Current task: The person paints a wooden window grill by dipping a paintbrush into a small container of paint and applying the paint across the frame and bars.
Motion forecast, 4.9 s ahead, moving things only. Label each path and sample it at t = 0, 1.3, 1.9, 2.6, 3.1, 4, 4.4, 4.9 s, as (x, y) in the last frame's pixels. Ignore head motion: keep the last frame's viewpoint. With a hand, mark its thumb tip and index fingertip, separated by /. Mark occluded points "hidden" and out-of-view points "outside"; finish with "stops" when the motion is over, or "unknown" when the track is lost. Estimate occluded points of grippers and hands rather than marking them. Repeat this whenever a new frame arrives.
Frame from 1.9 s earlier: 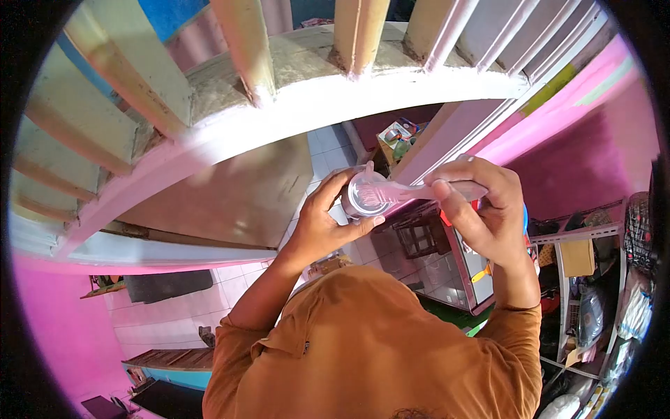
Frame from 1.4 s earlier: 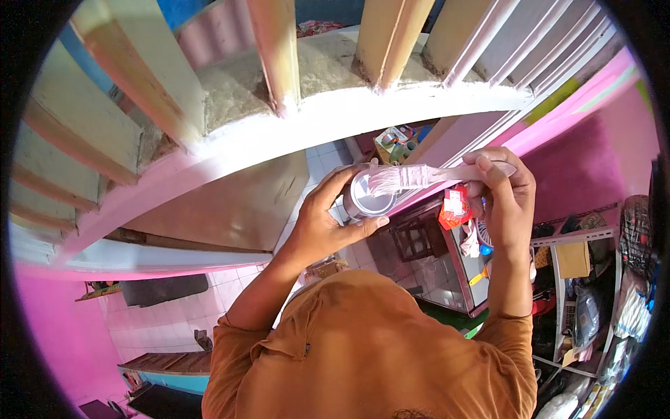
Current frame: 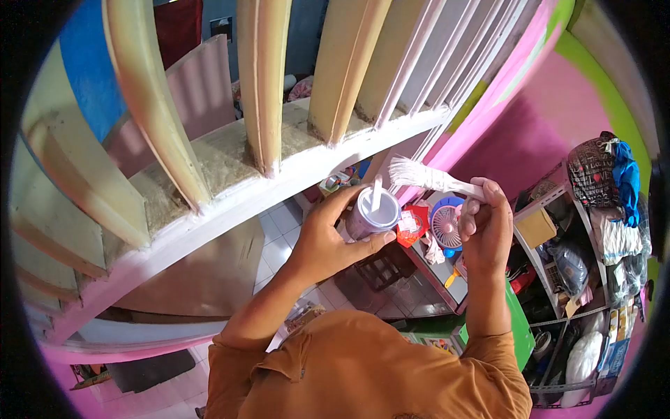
small plastic paint cup with stirrer: (373, 213) (330, 253) (332, 260) (325, 261) (328, 260) (323, 270) stops
paint-covered flat paintbrush: (442, 181) hidden hidden hidden hidden outside outside outside
left hand: (387, 239)/(371, 185) (345, 275)/(329, 232) (345, 282)/(329, 240) (339, 282)/(324, 243) (339, 281)/(324, 240) (337, 290)/(322, 250) stops

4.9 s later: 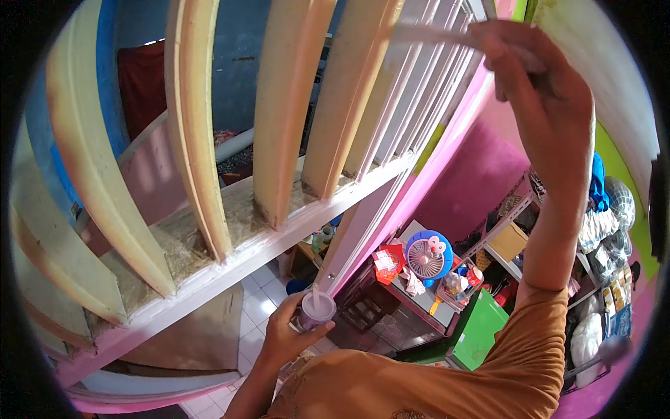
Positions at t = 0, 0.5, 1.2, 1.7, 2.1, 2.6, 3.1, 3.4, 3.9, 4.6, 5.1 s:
paint-covered flat paintbrush: (461, 40) (429, 81) (408, 70) (445, 54) (464, 24) (460, 65) (437, 80) (399, 123) (410, 80) (399, 143) (371, 161)
right hand: (505, 46)/(496, 25) (463, 109)/(444, 93) (434, 102)/(417, 88) (483, 80)/(469, 54) (500, 48)/(478, 28) (500, 81)/(485, 64) (458, 74)/(454, 65) (402, 121)/(403, 106) (416, 76)/(420, 64) (410, 139)/(406, 133) (382, 164)/(380, 154)

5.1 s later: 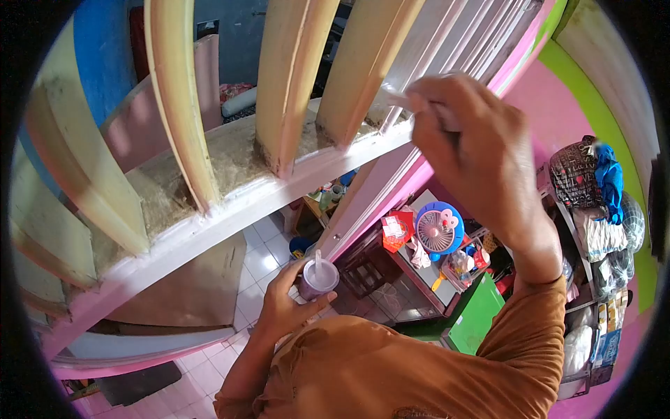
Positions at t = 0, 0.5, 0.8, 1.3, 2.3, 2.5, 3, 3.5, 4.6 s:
small plastic paint cup with stirrer: (318, 280) (319, 281) (321, 281) (320, 283) (315, 291) (313, 288) (325, 283) (327, 283) (335, 285)
paint-covered flat paintbrush: (410, 104) (418, 127) (427, 127) (454, 105) (490, 90) (475, 103) hidden outside outside
left hand: (335, 298)/(315, 260) (335, 298)/(315, 261) (337, 299)/(316, 262) (337, 301)/(316, 264) (328, 308)/(311, 272) (327, 307)/(310, 268) (345, 299)/(321, 263) (346, 296)/(321, 265) (357, 298)/(328, 268)
right hand: (424, 108)/(423, 97) (438, 132)/(434, 121) (453, 136)/(448, 127) (482, 115)/(478, 103) (521, 118)/(524, 96) (507, 119)/(505, 103) unknown

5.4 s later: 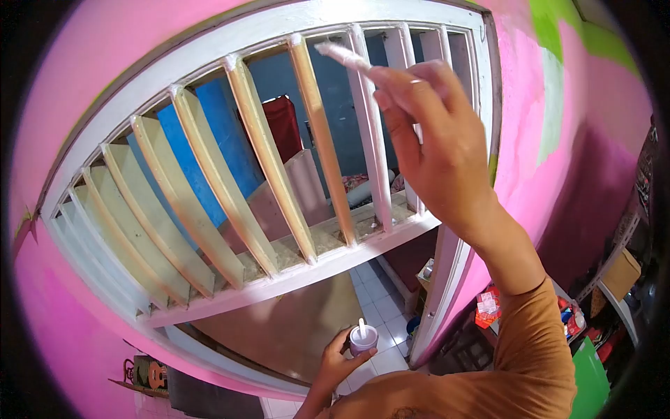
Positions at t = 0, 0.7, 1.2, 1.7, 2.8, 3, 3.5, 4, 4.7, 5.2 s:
paint-covered flat paintbrush: (366, 69) (341, 63) (344, 62) (339, 69) (375, 50) (367, 68) (401, 45) (384, 71) (383, 66) (442, 148)
right hand: (385, 98)/(383, 75) (361, 95)/(354, 71) (356, 87)/(344, 66) (360, 103)/(360, 88) (382, 74)/(369, 49) (384, 87)/(360, 67) (411, 67)/(395, 47) (401, 87)/(392, 68) (402, 85)/(396, 68) (499, 174)/(488, 158)

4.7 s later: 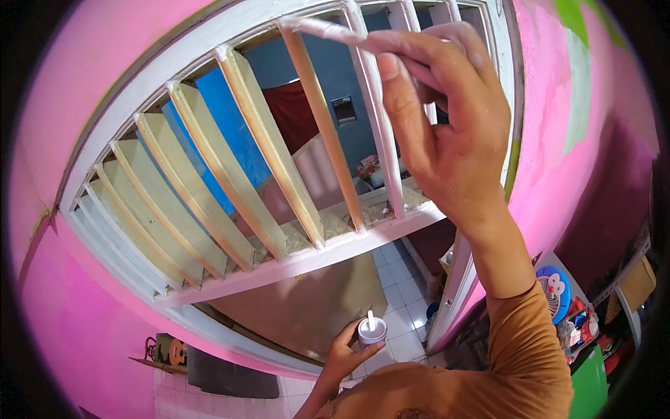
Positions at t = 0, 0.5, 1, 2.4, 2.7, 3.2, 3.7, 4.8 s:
small plastic paint cup with stirrer: (372, 332) (373, 319) (383, 311) (375, 309) (377, 308) (381, 303) (384, 296) (373, 323)
paint-covered flat paintbrush: (364, 42) (450, 131) (414, 289) (411, 291) (415, 293) (417, 286) (423, 275) (438, 39)
left hand: (383, 344)/(369, 319) (384, 335)/(368, 308) (393, 326)/(377, 296) (387, 323)/(371, 295) (387, 323)/(372, 293) (392, 316)/(378, 288) (397, 312)/(381, 280) (384, 338)/(370, 308)
right hand: (389, 61)/(379, 42) (514, 165)/(503, 144) (433, 285)/(430, 276) (433, 277)/(428, 278) (439, 276)/(430, 282) (440, 271)/(437, 275) (449, 252)/(447, 263) (476, 17)/(461, 42)

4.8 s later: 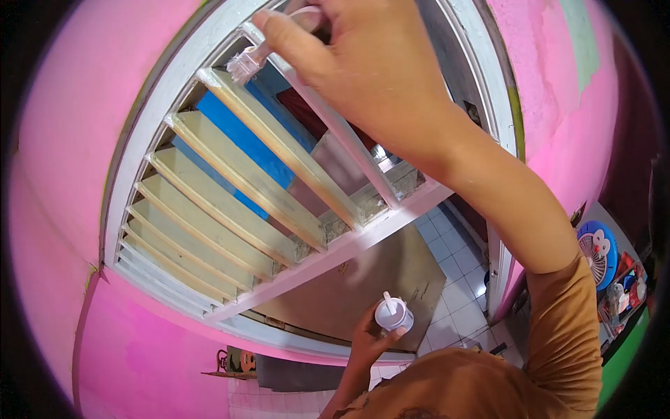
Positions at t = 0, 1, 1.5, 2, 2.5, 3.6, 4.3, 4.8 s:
paint-covered flat paintbrush: (268, 46) (257, 37) (264, 47) (259, 62) (270, 71) (253, 61) (217, 89) (191, 99)
right hand: outside/(316, 20) outside/(289, 11) (273, 2)/(296, 31) (263, 43)/(276, 52) (277, 51)/(295, 61) (253, 48)/(280, 56) (238, 93)/(234, 76) (209, 97)/(197, 81)

